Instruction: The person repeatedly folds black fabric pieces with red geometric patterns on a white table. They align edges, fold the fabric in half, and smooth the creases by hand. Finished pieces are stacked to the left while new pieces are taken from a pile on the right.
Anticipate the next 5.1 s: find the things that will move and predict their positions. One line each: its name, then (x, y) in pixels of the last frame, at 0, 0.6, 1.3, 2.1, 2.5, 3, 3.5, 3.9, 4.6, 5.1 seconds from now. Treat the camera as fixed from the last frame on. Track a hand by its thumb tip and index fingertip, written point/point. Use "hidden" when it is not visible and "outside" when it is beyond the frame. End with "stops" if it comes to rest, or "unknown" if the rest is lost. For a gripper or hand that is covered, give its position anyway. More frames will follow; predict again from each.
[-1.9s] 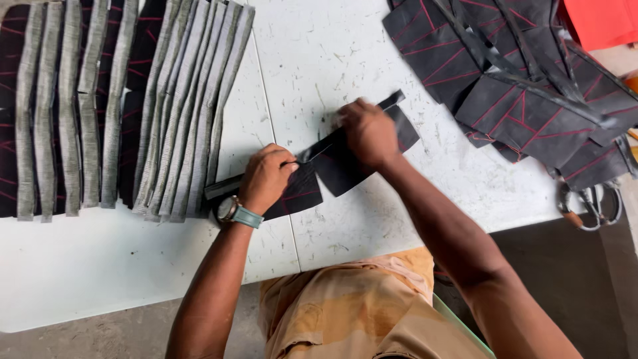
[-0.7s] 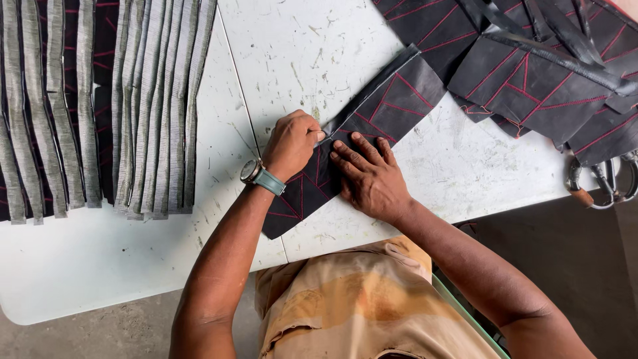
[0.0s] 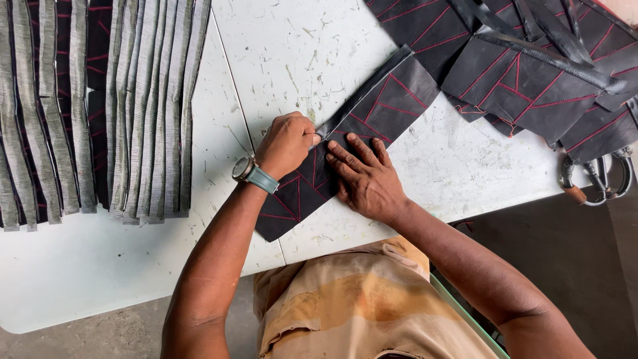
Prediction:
black fabric piece with red geometric stitching: (329, 157) (333, 152) (335, 149) (333, 142) (334, 145) (336, 140) (339, 140) (342, 141) (347, 142) (350, 143)
left hand: (317, 138)/(310, 137) (310, 146)/(304, 147) (299, 161)/(291, 155) (281, 162)/(275, 164) (283, 155)/(276, 160) (285, 153)/(274, 158) (279, 157)/(272, 164) (269, 174)/(260, 172) (264, 176)/(243, 181) (253, 175)/(243, 179)
right hand: (340, 181)/(330, 156) (334, 190)/(321, 157) (321, 190)/(308, 158) (315, 192)/(294, 163) (316, 194)/(294, 161) (313, 186)/(297, 151) (314, 190)/(297, 162) (294, 191)/(280, 160) (297, 190)/(271, 167) (298, 200)/(268, 178)

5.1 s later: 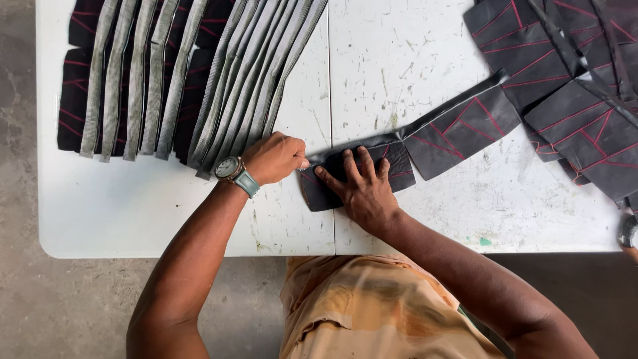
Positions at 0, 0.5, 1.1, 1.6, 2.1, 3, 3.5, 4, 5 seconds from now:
black fabric piece with red geometric stitching: (407, 152) (407, 150) (406, 149) (405, 147) (400, 149) (407, 155) (394, 154) (401, 146) (416, 185)
left hand: (305, 162)/(293, 164) (308, 164)/(289, 163) (316, 162)/(302, 158) (311, 165)/(312, 163) (306, 156)/(296, 158) (300, 167)/(279, 155) (292, 193)/(271, 159) (362, 158)/(350, 130) (393, 166)/(380, 124)
right hand: (339, 197)/(317, 169) (338, 201)/(318, 169) (338, 196)/(317, 167) (341, 195)/(320, 166) (343, 189)/(326, 157) (340, 189)/(316, 159) (402, 185)/(410, 153) (429, 163)/(447, 128) (396, 122)/(403, 124)

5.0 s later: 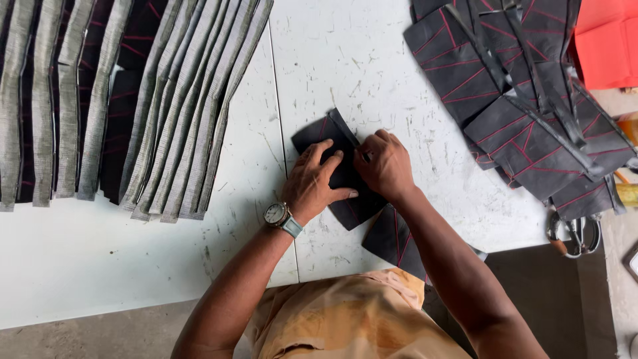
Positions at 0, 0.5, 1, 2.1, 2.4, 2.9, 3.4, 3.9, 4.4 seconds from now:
black fabric piece with red geometric stitching: (377, 211) (379, 208) (381, 209) (375, 209) (376, 218) (373, 212) (373, 206) (376, 199) (376, 198)
left hand: (354, 194)/(338, 151) (355, 193)/(340, 155) (357, 193)/(342, 155) (352, 190)/(334, 139) (345, 143)/(337, 118) (337, 128)/(321, 95) (335, 160)/(317, 112) (337, 156)/(315, 106) (338, 149)/(318, 104)
right hand: (354, 148)/(361, 150) (345, 134)/(354, 136) (339, 119)/(346, 122) (372, 137)/(380, 135) (364, 200)/(366, 171) (363, 197)/(366, 168) (336, 143)/(333, 111) (334, 130)/(331, 94) (328, 105)/(325, 83)

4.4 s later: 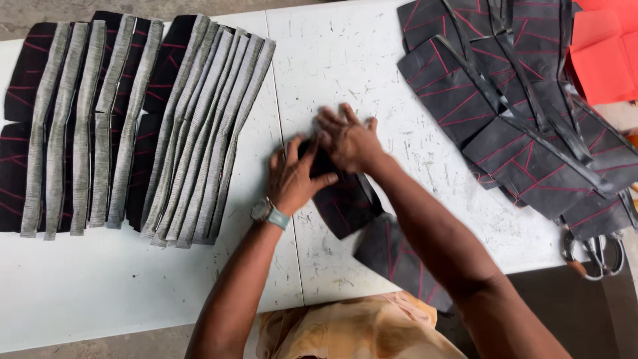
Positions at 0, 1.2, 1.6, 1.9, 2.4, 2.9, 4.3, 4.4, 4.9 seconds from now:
black fabric piece with red geometric stitching: (374, 219) (359, 204) (360, 204) (358, 210) (356, 208) (355, 209) (360, 211) stops
left hand: (335, 176)/(314, 137) (349, 201)/(334, 151) (344, 199)/(331, 152) (339, 193)/(334, 152) (351, 203)/(329, 153) (357, 205)/(334, 161) (360, 211)/(335, 166) stops
right hand: (323, 138)/(319, 119) (354, 209)/(352, 176) (349, 208)/(347, 172) (344, 200)/(344, 166) (349, 174)/(354, 143) (351, 176)/(356, 174) (364, 195)/(370, 195) (354, 176)/(361, 176) (365, 195)/(371, 196)

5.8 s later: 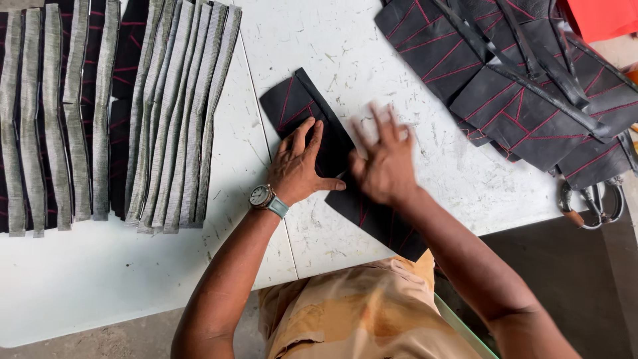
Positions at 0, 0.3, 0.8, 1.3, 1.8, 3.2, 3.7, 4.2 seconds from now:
black fabric piece with red geometric stitching: (342, 176) (339, 173) (325, 143) (329, 145) (325, 136) (332, 142) (325, 134) (330, 133)
left hand: (344, 188)/(317, 120) (341, 188)/(317, 119) (348, 186)/(322, 145) (351, 189)/(331, 143) stops
right hand: (350, 158)/(343, 125) (347, 173)/(346, 142) (373, 194)/(375, 174) (357, 169)/(359, 137) (345, 160)/(344, 129) (377, 193)/(385, 164) (366, 205)/(367, 172) (369, 142)/(387, 109)

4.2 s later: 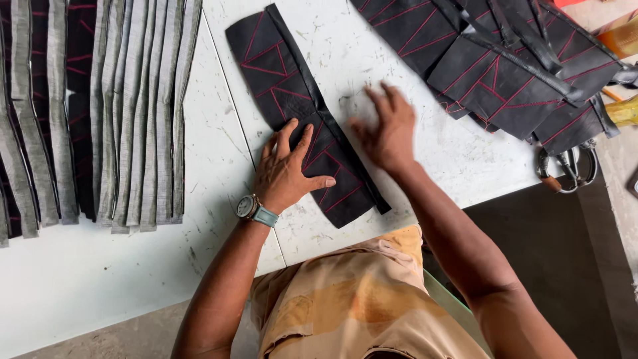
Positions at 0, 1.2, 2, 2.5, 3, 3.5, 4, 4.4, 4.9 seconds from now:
black fabric piece with red geometric stitching: (304, 118) (304, 116) (300, 114) (301, 114) (301, 116) (297, 116) (302, 116) (322, 93) (422, 71)
left hand: (331, 183)/(305, 125) (328, 180)/(299, 120) (327, 179)/(297, 118) (326, 176)/(297, 117) (329, 180)/(300, 123) (320, 133)/(311, 96) (324, 134)/(307, 91) (332, 130)/(298, 88) (187, 155)/(165, 153)
right hand: (346, 125)/(361, 89) (389, 203)/(384, 187) (375, 187)/(386, 187) (454, 184)/(467, 161) (341, 126)/(342, 108) (330, 142)/(330, 126) (330, 112)/(340, 100) (345, 82)/(351, 71) (382, 119)/(385, 107)

